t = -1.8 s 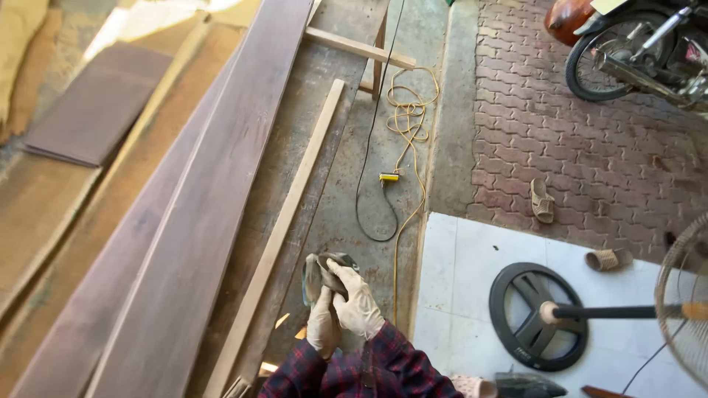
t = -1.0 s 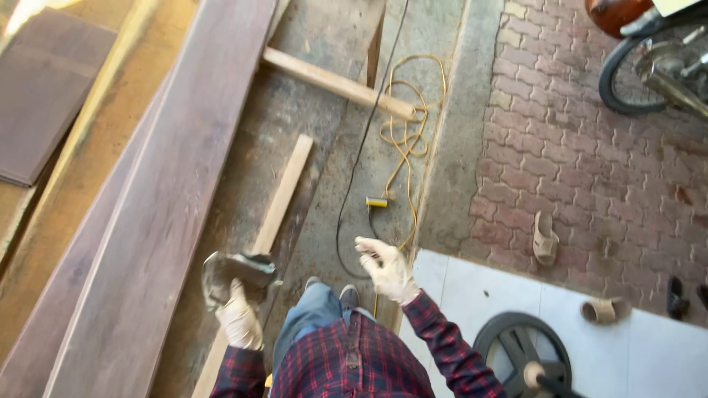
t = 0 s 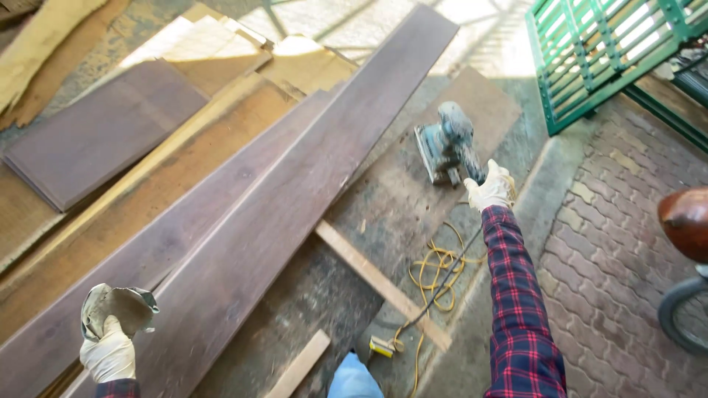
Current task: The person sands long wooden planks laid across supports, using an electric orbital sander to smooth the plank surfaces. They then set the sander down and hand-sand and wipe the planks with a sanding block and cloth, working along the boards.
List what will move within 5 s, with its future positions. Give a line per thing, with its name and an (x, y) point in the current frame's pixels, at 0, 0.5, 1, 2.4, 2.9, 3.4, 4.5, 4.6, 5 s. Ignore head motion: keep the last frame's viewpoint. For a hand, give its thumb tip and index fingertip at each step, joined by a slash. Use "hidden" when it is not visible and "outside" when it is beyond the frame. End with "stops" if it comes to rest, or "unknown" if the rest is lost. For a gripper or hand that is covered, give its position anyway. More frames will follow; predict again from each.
folded grey sandpaper sheet: (120, 308) (247, 202) (269, 198) (292, 272) (198, 368) outside outside outside (207, 298)
teal electric orbital sander: (447, 144) (453, 150) (417, 162) (364, 206) (330, 248) (295, 292) (314, 287) (335, 256) (362, 221)
long wide purplish-brown plank: (216, 293) (216, 293) (237, 295) (281, 373) outside stops
left hand: (113, 314)/(109, 313) (235, 203)/(233, 200) (256, 193)/(255, 196) (281, 278)/(280, 274) (194, 387)/(195, 382) outside outside outside (205, 321)/(194, 309)
right hand: (466, 180)/(493, 158) (453, 164)/(458, 165) (433, 187)/(438, 186) (381, 230)/(385, 222) unknown

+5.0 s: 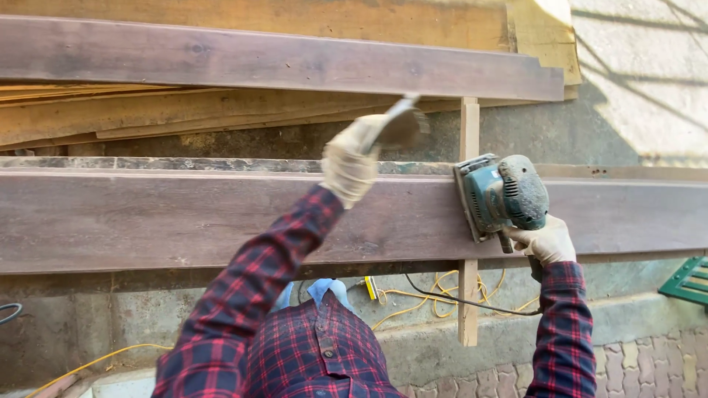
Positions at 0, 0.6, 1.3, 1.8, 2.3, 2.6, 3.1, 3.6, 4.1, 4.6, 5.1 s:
folded grey sandpaper sheet: (400, 124) (389, 181) (485, 202) (465, 218) (346, 209) (242, 213) (225, 219) (443, 222) (491, 225) (363, 229) (180, 243)
teal electric orbital sander: (501, 197) (392, 214) (457, 232) (440, 239) (341, 236) (257, 243) (246, 253) (418, 249) (456, 240) (357, 248) (210, 271)
left hand: (377, 136)/(387, 120) (372, 182)/(397, 167) (469, 201)/(473, 184) (448, 223)/(452, 198) (335, 210)/(330, 196) (232, 211)/(225, 198) (210, 220)/(211, 210) (427, 216)/(423, 210) (465, 222)/(467, 217) (354, 228)/(345, 217) (170, 247)/(161, 240)
right hand: (505, 230)/(513, 227) (397, 247)/(403, 230) (464, 256)/(469, 238) (450, 268)/(459, 252) (382, 265)/(369, 239) (276, 264)/(279, 241) (271, 272)/(274, 252) (435, 272)/(438, 253) (476, 270)/(483, 258) (384, 270)/(388, 253) (247, 283)/(245, 260)

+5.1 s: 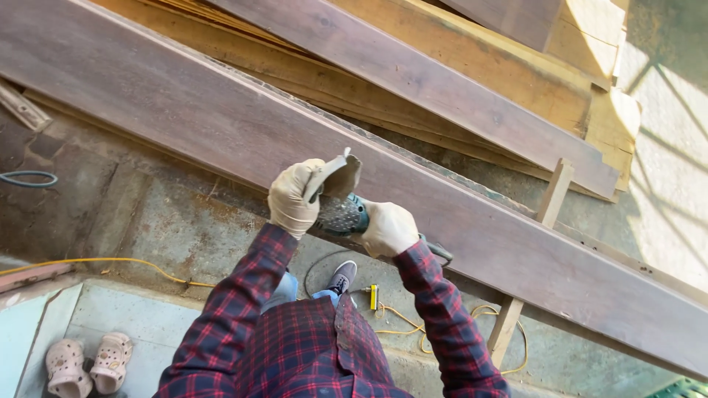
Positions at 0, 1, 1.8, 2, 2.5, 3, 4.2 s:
folded grey sandpaper sheet: (335, 177) (589, 207) (457, 136) (413, 116) (283, 51) (231, 49) (439, 160)
teal electric orbital sander: (338, 213) (529, 221) (423, 177) (385, 167) (273, 124) (234, 123) (405, 202)
left hand: (321, 177)/(325, 167) (564, 199)/(566, 194) (434, 141)/(433, 133) (390, 122)/(387, 113) (266, 60)/(258, 55) (212, 57)/(203, 48) (416, 162)/(414, 157)
right hand: (359, 239)/(360, 218) (538, 252)/(544, 247) (439, 204)/(450, 199) (404, 190)/(414, 184) (295, 151)/(306, 143) (252, 148)/(269, 144) (420, 230)/(430, 226)

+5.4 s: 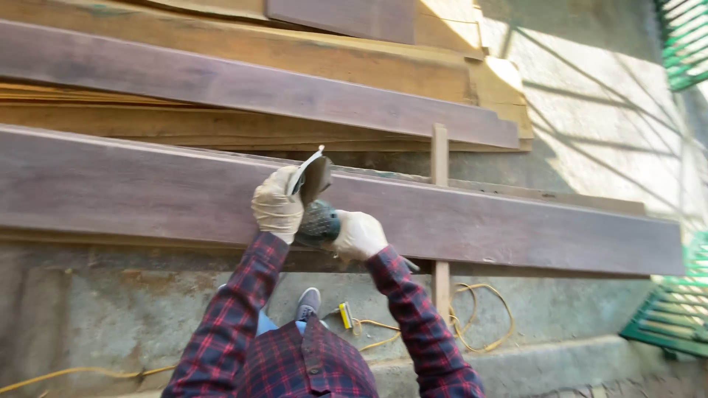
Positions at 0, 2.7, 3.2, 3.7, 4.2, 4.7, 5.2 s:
folded grey sandpaper sheet: (312, 175) (349, 176) (351, 169) (339, 160) (447, 227) (322, 165) (166, 131)
teal electric orbital sander: (316, 222) hidden hidden hidden (379, 235) (291, 206) (164, 197)
left hand: (295, 175)/(297, 166) (334, 176)/(333, 174) (333, 166)/(333, 174) (330, 158)/(334, 143) (423, 220)/(423, 215) (305, 169)/(298, 162) (141, 141)/(141, 136)

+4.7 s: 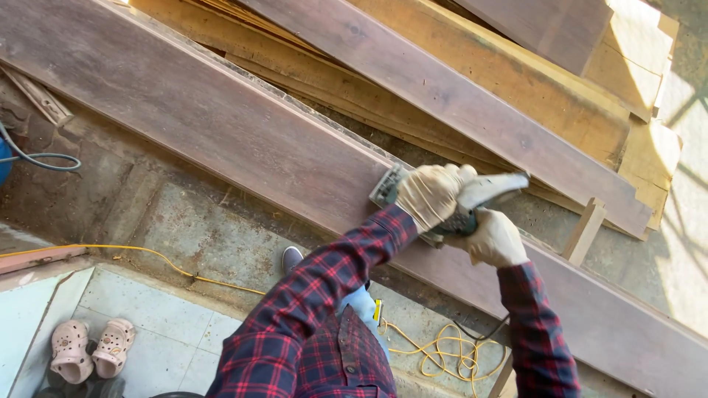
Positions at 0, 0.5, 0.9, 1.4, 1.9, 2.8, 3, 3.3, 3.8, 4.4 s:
folded grey sandpaper sheet: (491, 189) (355, 98) (350, 105) (556, 196) (601, 264) (361, 154) (337, 145) (387, 170) (547, 260) (571, 288)
teal electric orbital sander: (431, 210) (327, 159) (331, 165) (486, 229) (524, 271) (342, 205) (320, 200) (351, 223) (466, 274) (492, 293)
left hand: (470, 185)/(466, 176) (329, 100)/(331, 94) (330, 107)/(330, 103) (519, 190)/(514, 188) (574, 257)/(573, 250) (338, 156)/(339, 147) (311, 148)/(312, 140) (358, 165)/(356, 163) (508, 250)/(503, 246) (531, 277)/(530, 270)
right hand: (445, 239)/(463, 238) (335, 185)/(345, 174) (350, 195)/(351, 180) (497, 259)/(511, 255) (536, 293)/(539, 280) (350, 226)/(360, 209) (336, 223)/(350, 214) (369, 246)/(381, 237) (491, 312)/(501, 303) (510, 328)/(519, 311)

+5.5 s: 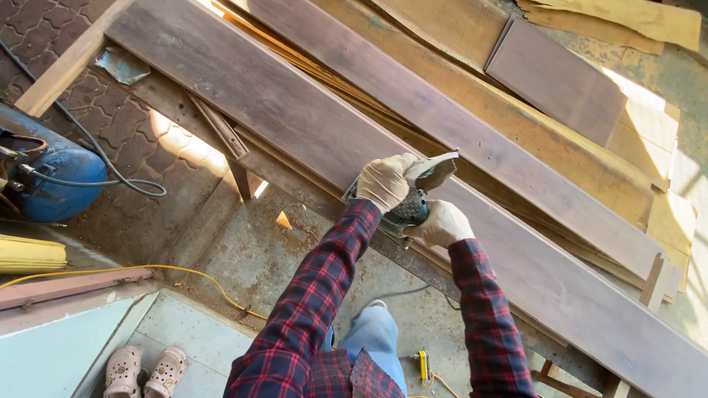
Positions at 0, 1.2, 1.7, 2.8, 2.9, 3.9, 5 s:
folded grey sandpaper sheet: (433, 169) (385, 148) (368, 151) (489, 219) (495, 225) (648, 303) (598, 261)
teal electric orbital sander: (400, 208) (362, 189) (358, 195) (466, 258) (470, 263) (569, 308) (533, 281)
left hand: (410, 167)/(415, 159) (364, 149)/(368, 139) (352, 150)/(350, 149) (469, 222)/(476, 210) (476, 221)/(480, 214) (616, 292)/(615, 287) (569, 253)/(569, 252)
right hand: (407, 232)/(417, 228) (377, 218)/(381, 208) (382, 231)/(378, 220) (472, 289)/(474, 275) (478, 291)/(478, 278) (577, 341)/(587, 342) (542, 308)/(549, 304)

